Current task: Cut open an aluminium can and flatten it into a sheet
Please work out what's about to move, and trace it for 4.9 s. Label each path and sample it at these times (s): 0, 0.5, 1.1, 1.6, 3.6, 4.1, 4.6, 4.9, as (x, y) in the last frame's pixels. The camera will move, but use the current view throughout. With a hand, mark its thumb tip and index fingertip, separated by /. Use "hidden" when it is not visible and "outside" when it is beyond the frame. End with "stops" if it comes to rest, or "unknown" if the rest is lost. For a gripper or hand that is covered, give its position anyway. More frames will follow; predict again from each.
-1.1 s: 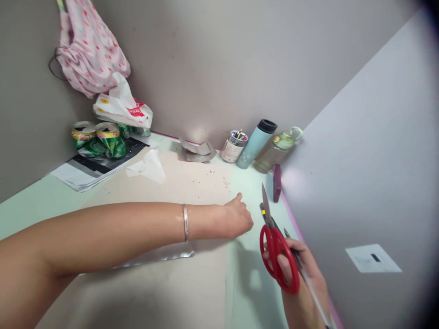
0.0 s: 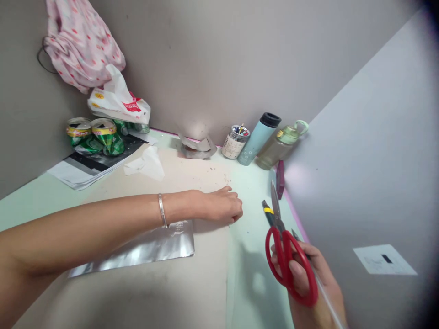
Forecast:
red-handled scissors: (283, 242) (283, 242) (284, 243) (284, 241) (234, 216) (238, 222) (236, 222) (233, 225)
clear ballpoint pen: (320, 283) (319, 282) (321, 284) (321, 284) (248, 257) (258, 270) (260, 279) (246, 285)
left hand: (230, 218)/(228, 223) (240, 228)/(241, 221) (227, 192)/(227, 186) (230, 221)/(238, 195) unknown
right hand: (289, 257)/(293, 247) (289, 257)/(293, 248) (292, 259)/(294, 250) (290, 257)/(292, 248) (236, 243)/(239, 239) (247, 251)/(248, 240) (248, 252)/(249, 251) (228, 257)/(227, 240)

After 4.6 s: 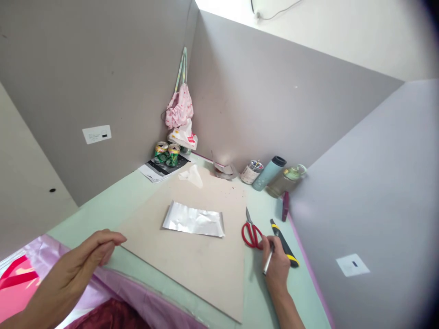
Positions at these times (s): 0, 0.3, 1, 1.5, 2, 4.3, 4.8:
red-handled scissors: (251, 230) (249, 230) (248, 218) stops
clear ballpoint pen: (270, 258) (261, 254) (237, 210) (237, 209) (246, 208) (236, 210) (239, 209)
flattened aluminium sheet: (194, 220) (194, 220) (195, 217) (196, 210) (198, 206) stops
left hand: (114, 245)/(129, 235) (165, 262)/(183, 236) (206, 251)/(212, 235) (208, 229)/(211, 230) (210, 224)/(212, 224) stops
right hand: (263, 237)/(262, 244) (252, 235)/(249, 231) (222, 204)/(224, 211) (223, 203)/(224, 212) (233, 203)/(232, 207) (222, 203)/(223, 210) (225, 204)/(226, 208)

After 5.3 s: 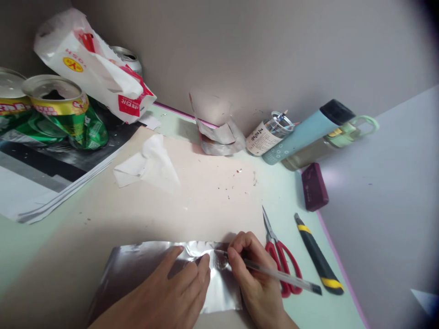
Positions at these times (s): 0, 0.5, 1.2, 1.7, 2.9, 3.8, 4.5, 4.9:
clear ballpoint pen: (270, 271) (269, 276) (267, 277) (290, 278) (270, 282) stops
left hand: (200, 301)/(209, 277) (196, 302)/(206, 280) (196, 307)/(206, 280) (198, 306)/(206, 281) (195, 313)/(207, 282) (194, 317)/(207, 281) stops
right hand: (230, 245)/(236, 263) (228, 247)/(232, 264) (226, 248)/(232, 267) (250, 247)/(253, 267) (228, 252)/(234, 270) (226, 256)/(233, 272) stops

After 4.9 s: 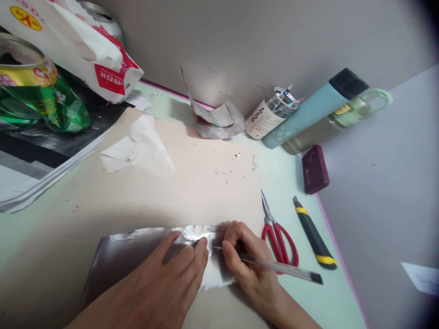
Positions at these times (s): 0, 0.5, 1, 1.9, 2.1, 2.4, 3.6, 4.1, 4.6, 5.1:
clear ballpoint pen: (268, 264) (268, 268) (273, 245) (264, 257) (264, 257) (265, 258) stops
right hand: (224, 241)/(233, 256) (220, 244)/(232, 259) (232, 226)/(238, 240) (225, 233)/(228, 244) (225, 233)/(229, 246) (225, 232)/(228, 245) (223, 236)/(229, 250) stops

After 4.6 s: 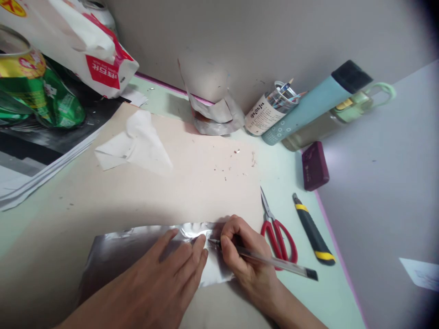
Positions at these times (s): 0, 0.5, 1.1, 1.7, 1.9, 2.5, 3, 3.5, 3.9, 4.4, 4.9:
clear ballpoint pen: (263, 259) (264, 257) (265, 257) (264, 261) (265, 241) (265, 251) (261, 253) (263, 253) (262, 255) stops
right hand: (222, 235)/(228, 249) (222, 235)/(228, 250) (224, 236)/(229, 251) (223, 239)/(230, 256) (232, 226)/(236, 242) (225, 230)/(226, 243) (221, 232)/(224, 243) (223, 234)/(225, 245) (220, 235)/(225, 246) stops

